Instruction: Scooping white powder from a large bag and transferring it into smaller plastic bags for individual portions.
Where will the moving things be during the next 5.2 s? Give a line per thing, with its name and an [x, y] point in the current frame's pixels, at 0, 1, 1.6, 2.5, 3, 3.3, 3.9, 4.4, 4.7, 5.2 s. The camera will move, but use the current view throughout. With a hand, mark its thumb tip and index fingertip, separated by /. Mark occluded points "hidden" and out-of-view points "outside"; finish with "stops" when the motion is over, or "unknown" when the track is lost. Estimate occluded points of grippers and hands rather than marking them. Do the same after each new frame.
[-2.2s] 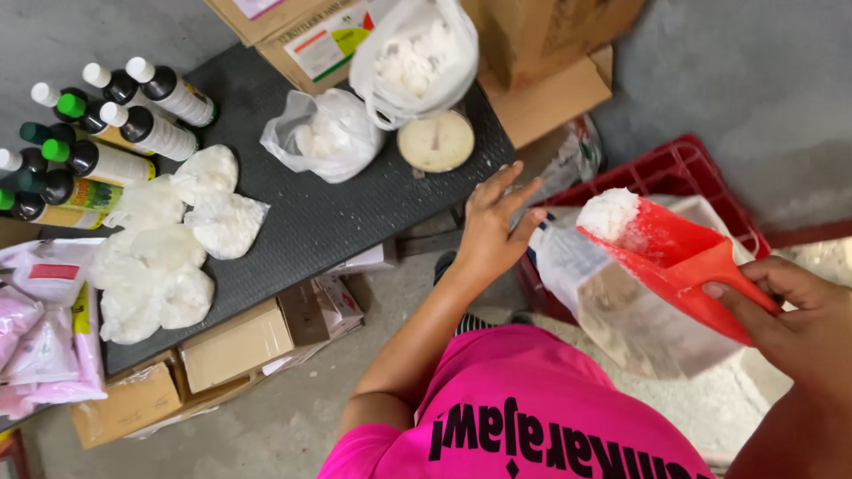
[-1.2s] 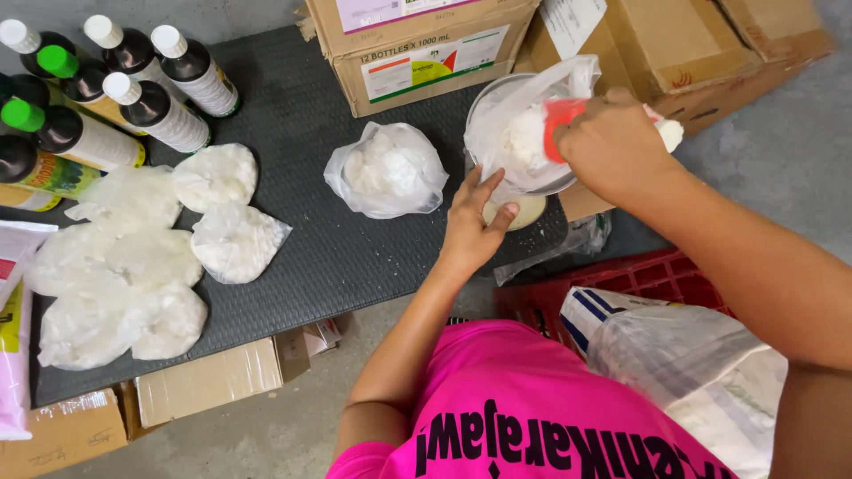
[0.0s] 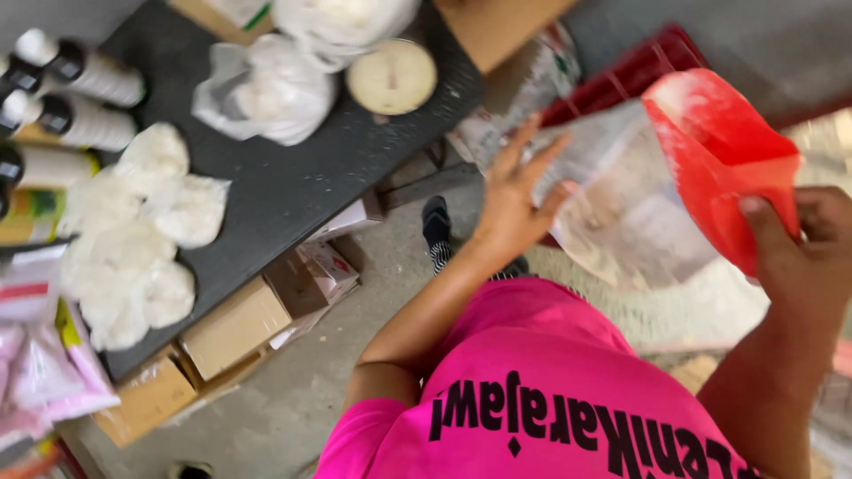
red plastic scoop: [723, 160] [667, 182] [660, 195] [616, 124] outside outside outside [598, 64] [704, 179] [675, 214]
large white sack of powder: [623, 200] [627, 190] [629, 188] [613, 194] [613, 194] [613, 194] [613, 194] [613, 194] [613, 194] [614, 184]
left hand: [574, 186]/[564, 136] [591, 216]/[597, 182] [597, 212]/[605, 175] [465, 127]/[443, 82] [313, 82]/[273, 48] [320, 83]/[287, 47] [306, 77]/[258, 36] [487, 143]/[468, 93] [555, 171]/[545, 125] [581, 214]/[582, 168]
right hand: [754, 197]/[769, 201] [675, 202]/[678, 194] [680, 215]/[693, 204] [662, 140]/[681, 139] outside outside outside [626, 106]/[642, 101] [740, 206]/[755, 210] [690, 236]/[707, 235]

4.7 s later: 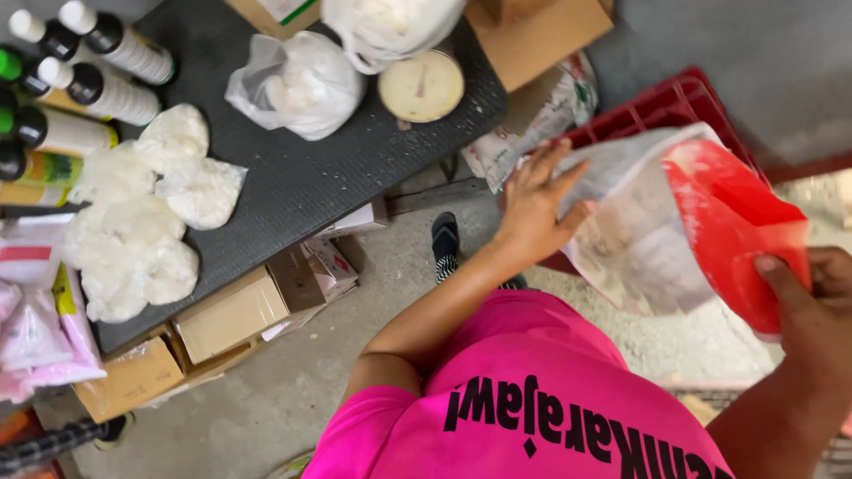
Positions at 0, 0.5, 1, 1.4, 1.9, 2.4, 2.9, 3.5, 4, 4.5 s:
red plastic scoop: [735, 229] [700, 259] [636, 253] [636, 241] [637, 221] [682, 250] [646, 185] outside outside outside
large white sack of powder: [636, 224] [636, 223] [636, 232] [633, 233] [636, 233] [638, 218] [614, 223] stops
left hand: [591, 206]/[586, 162] [611, 250]/[617, 206] [603, 253]/[614, 214] [609, 253]/[622, 220] [608, 252]/[620, 221] [603, 229]/[613, 192] [519, 162]/[515, 119] [334, 84]/[298, 38] [327, 74]/[304, 38] [310, 65]/[287, 27]
right hand: [769, 259]/[783, 265] [714, 283]/[731, 283] [645, 274]/[655, 260] [646, 260]/[660, 250] [646, 239]/[659, 228] [710, 272]/[726, 261] [695, 209]/[705, 208] outside outside outside

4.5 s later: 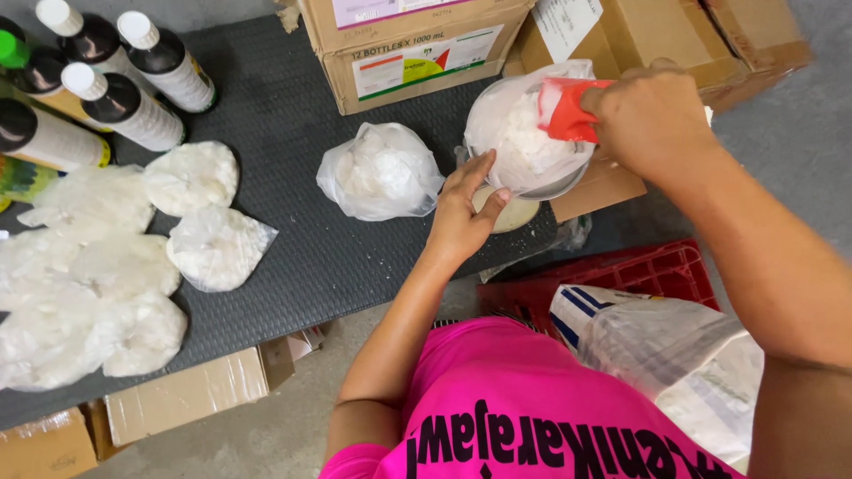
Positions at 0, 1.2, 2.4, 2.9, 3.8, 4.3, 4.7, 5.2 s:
red plastic scoop: [568, 109] outside [727, 408] [713, 388] [727, 384] [705, 364] [760, 413] [842, 424]
large white sack of powder: [666, 362] [666, 362] [683, 371] [678, 370] [674, 367] [672, 361] [677, 358] [647, 376]
left hand: [505, 194]/[492, 151] [741, 388]/[749, 351] [761, 438]/[755, 397] [762, 436]/[751, 395] [761, 429]/[748, 395] [758, 424]/[747, 392] [765, 421]/[762, 384] [733, 369]/[735, 335]
right hand: [607, 117]/[601, 118] outside [733, 433]/[739, 423] [719, 411]/[728, 399] [742, 413]/[735, 404] [712, 385]/[720, 375] [777, 441]/[787, 433] outside

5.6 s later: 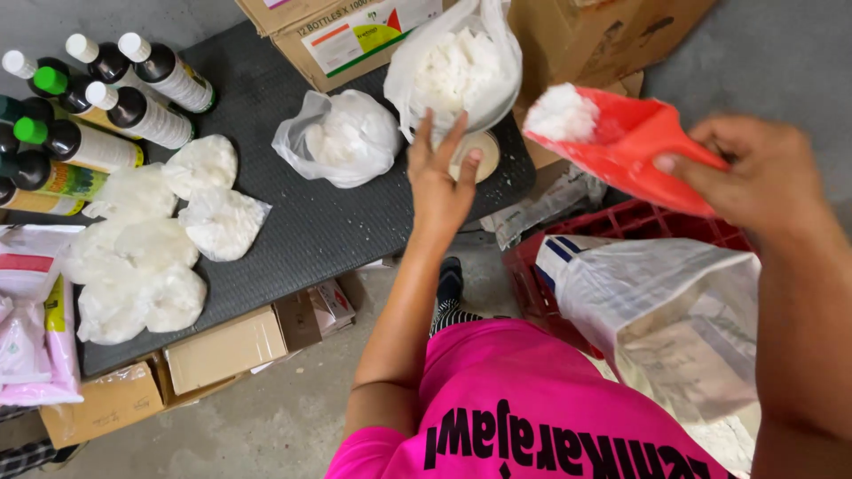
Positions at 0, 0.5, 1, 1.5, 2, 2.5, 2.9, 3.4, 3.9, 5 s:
red plastic scoop: [623, 144] [446, 48] [471, 29] [445, 68] [490, 26] [738, 189] [817, 365] [747, 376] [697, 340] [672, 291]
large white sack of powder: [659, 319] [659, 319] [659, 319] [659, 319] [659, 319] [659, 319] [637, 295] [666, 298] [648, 304] [654, 303]
left hand: [479, 152]/[465, 116] [428, 109]/[410, 76] [420, 116]/[405, 82] [421, 118]/[407, 86] [421, 133]/[388, 92] [616, 262]/[614, 212] [659, 323]/[652, 276] [734, 330]/[740, 302] [657, 321]/[656, 295] [669, 320]/[665, 293]
right hand: [667, 161]/[688, 157] [463, 59]/[469, 54] [503, 42]/[503, 35] [472, 69]/[462, 68] [530, 50]/[542, 32] [778, 219]/[793, 223] outside [755, 408]/[767, 407] [702, 365]/[710, 358] [676, 307]/[689, 298]

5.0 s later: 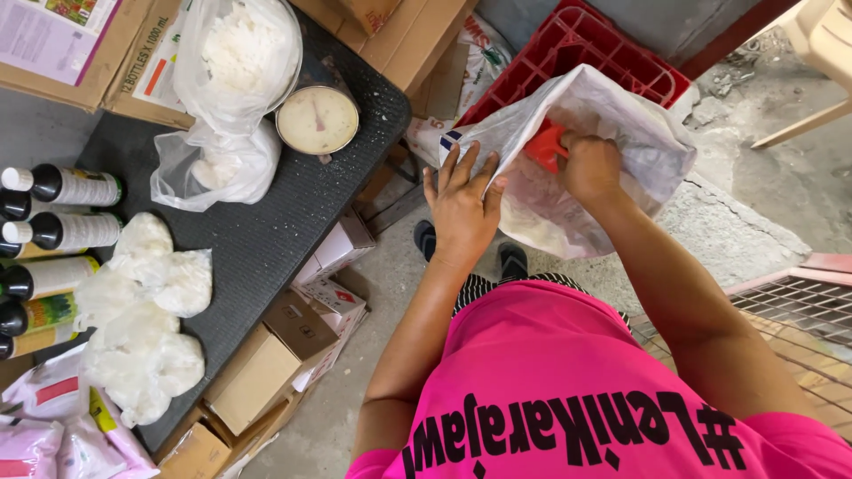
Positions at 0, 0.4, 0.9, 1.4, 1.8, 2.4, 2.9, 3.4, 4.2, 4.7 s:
red plastic scoop: [546, 145] [563, 161] [572, 180] [545, 162] [551, 163] [552, 148] [265, 64] [143, 32] [245, 40] [575, 113]
large white sack of powder: [575, 160] [578, 149] [574, 151] [580, 152] [582, 150] [552, 184] stops
left hand: [504, 180]/[495, 158] [495, 178]/[487, 151] [501, 178]/[491, 155] [500, 177]/[492, 155] [496, 172]/[485, 150] [408, 169]/[391, 143] [201, 159]/[152, 140] [190, 143]/[169, 122] [190, 157]/[114, 137] [444, 174]/[426, 136]
right hand: [557, 157]/[563, 143] [588, 179]/[595, 165] [592, 189]/[587, 175] [560, 172]/[567, 158] [567, 175]/[576, 157] [600, 156]/[608, 151] [293, 60]/[300, 40] [165, 98]/[173, 91] [281, 51]/[288, 38] [626, 143]/[648, 144]

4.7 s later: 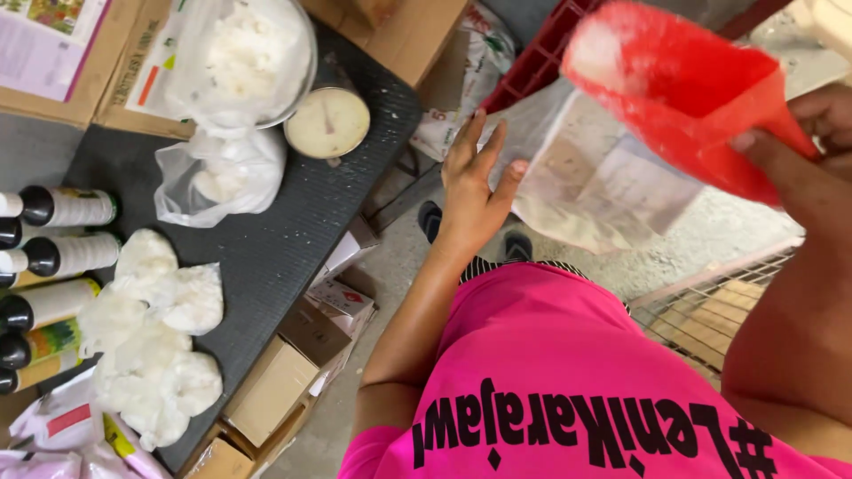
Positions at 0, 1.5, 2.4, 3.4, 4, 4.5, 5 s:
red plastic scoop: [682, 96] [595, 144] [636, 171] [299, 36] [199, 29] [341, 3] [651, 67]
large white sack of powder: [592, 173] [612, 166] [607, 127] [576, 163] stops
left hand: [523, 166]/[503, 124] [552, 173]/[550, 144] [533, 151]/[519, 122] [236, 150]/[173, 133] [231, 144]/[191, 121] [300, 140]/[235, 108] [518, 162]/[486, 122]
right hand: [746, 129]/[774, 129] [611, 162]/[615, 149] [680, 185]/[688, 179] [344, 36]/[343, 13] [238, 29]/[238, 15] [384, 13]/outside [692, 97]/[708, 87]

